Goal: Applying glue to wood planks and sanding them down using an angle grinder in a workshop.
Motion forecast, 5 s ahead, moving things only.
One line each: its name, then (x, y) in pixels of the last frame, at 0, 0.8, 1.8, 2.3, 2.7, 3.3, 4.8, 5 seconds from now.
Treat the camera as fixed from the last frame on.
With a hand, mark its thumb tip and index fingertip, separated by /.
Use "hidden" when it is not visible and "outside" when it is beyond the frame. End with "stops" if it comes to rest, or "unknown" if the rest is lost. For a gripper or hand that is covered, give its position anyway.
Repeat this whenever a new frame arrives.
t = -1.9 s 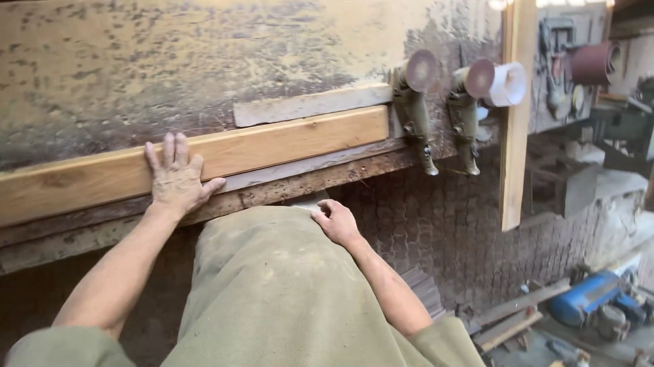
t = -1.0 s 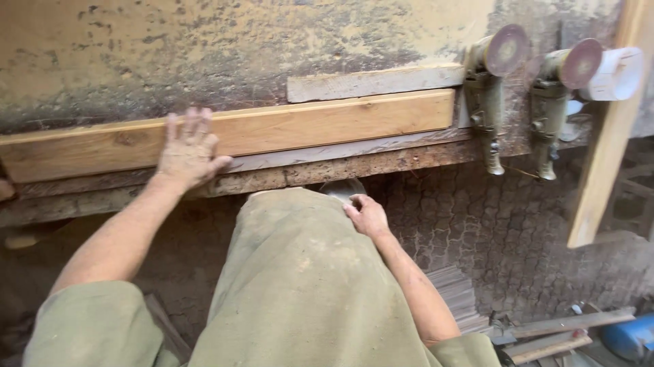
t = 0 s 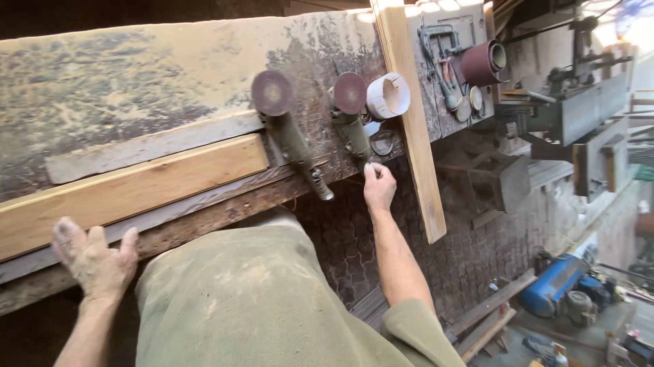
small white glue bottle: (372, 128) (351, 172) (233, 213) (226, 208) (233, 200) (234, 199) (254, 163) (254, 165)
left hand: (132, 231)/(104, 238) (319, 209)/(303, 201) (246, 211)/(230, 208) (230, 206)/(230, 223) (241, 196)/(240, 212) (243, 195)/(242, 212) (259, 163)/(259, 176) (258, 164)/(259, 177)
right hand: (368, 167)/(369, 168) (342, 179)/(350, 162) (387, 101)/(385, 98) (391, 91)/(388, 91) (357, 137)/(359, 138) (252, 172)/(254, 171) (393, 88)/(391, 83) (382, 103)/(384, 99)

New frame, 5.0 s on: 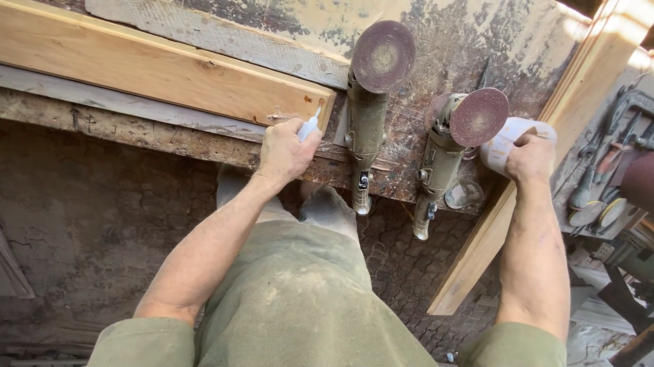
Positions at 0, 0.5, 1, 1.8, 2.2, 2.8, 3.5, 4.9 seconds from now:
small white glue bottle: (308, 128) (306, 129) (221, 153) (218, 140) (235, 135) (230, 45) (235, 52) (220, 120)
round worn hand sanding pad: (464, 195) (464, 195) (464, 195) (464, 195) (413, 167) (309, 111) (315, 95) (298, 122)
left hand: (313, 131)/(305, 145) (311, 133)/(304, 146) (238, 160)/(225, 172) (221, 147)/(218, 149) (243, 141)/(238, 138) (247, 55)/(232, 51) (245, 64)/(231, 55) (225, 130)/(210, 123)
right hand: (506, 147)/(512, 144) (527, 151)/(521, 145) (317, 124)/(316, 117) (418, 180)/(433, 173) (475, 191)/(478, 180) (301, 121)/(301, 100) (299, 99)/(312, 86) (282, 124)/(292, 111)

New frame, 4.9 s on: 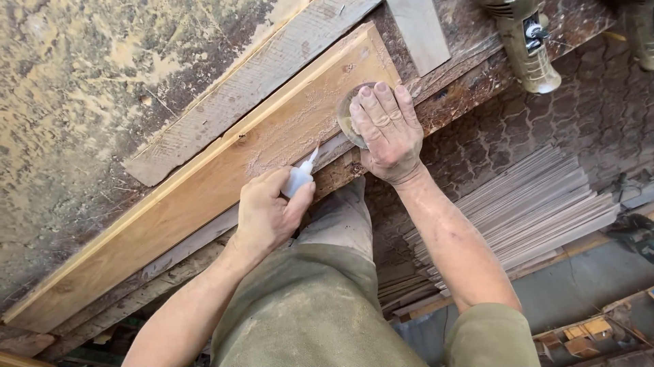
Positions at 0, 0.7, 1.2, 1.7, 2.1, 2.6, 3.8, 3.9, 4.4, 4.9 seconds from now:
small white glue bottle: (298, 179) (246, 177) (223, 192) (255, 191) (300, 180) (297, 180) (266, 164) (271, 152) (330, 120) (338, 119)
round worn hand sanding pad: (365, 114) (347, 127) (364, 123) (358, 121) (375, 101) (374, 102) (346, 108) (374, 46) (428, 59) (432, 54)
left hand: (311, 184)/(294, 189) (259, 183)/(251, 173) (237, 197)/(221, 180) (268, 196)/(259, 183) (308, 184)/(290, 201) (307, 184)/(292, 200) (280, 169)/(270, 163) (285, 161)/(276, 155) (344, 124)/(331, 125) (354, 119)/(344, 129)
right hand: (350, 124)/(347, 102) (340, 132)/(352, 108) (359, 115)/(351, 112) (338, 124)/(340, 105) (361, 108)/(361, 88) (360, 109)/(361, 89) (367, 93)/(330, 82) (361, 80)/(350, 35) (405, 71)/(409, 74) (412, 71)/(412, 44)

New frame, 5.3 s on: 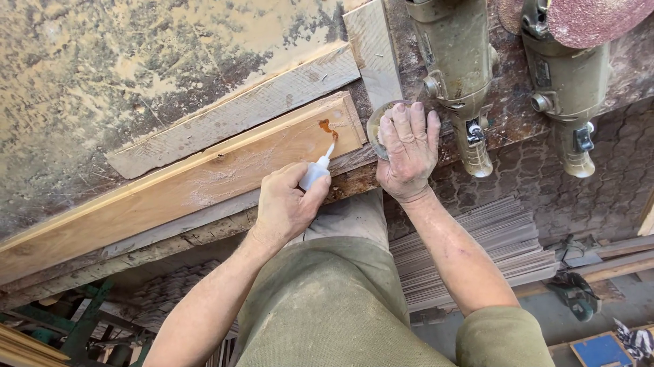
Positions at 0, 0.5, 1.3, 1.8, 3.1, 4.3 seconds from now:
small white glue bottle: (316, 173) (175, 246) (214, 201) (215, 203) (190, 224) (183, 227)
round worn hand sanding pad: (393, 129) (227, 195) (277, 172) (303, 165) stops
left hand: (326, 178)/(311, 189) (188, 248)/(183, 240) (227, 202)/(223, 212) (220, 205)/(223, 224) (193, 228)/(195, 224) (190, 232)/(187, 224)
right hand: (376, 138)/(379, 116) (234, 203)/(207, 193) (279, 181)/(261, 161) (534, 127)/(561, 87) outside (215, 173)/(211, 168)

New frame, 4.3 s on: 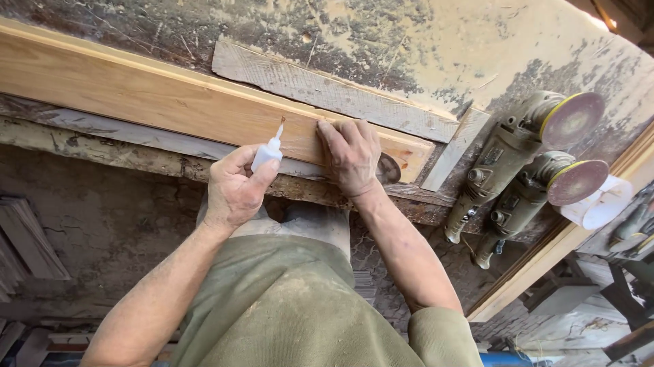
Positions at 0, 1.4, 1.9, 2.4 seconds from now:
small white glue bottle: (268, 156) (244, 124) (244, 123) (251, 122)
round worn hand sanding pad: (382, 168) (351, 142) (337, 147) (311, 137)
left hand: (275, 164)/(271, 155) (256, 131)/(248, 126) (256, 128)/(249, 121) (259, 138)/(259, 119)
right hand: (320, 131)/(320, 125) (343, 145)/(334, 130) (334, 148)/(324, 130) (306, 137)/(307, 120)

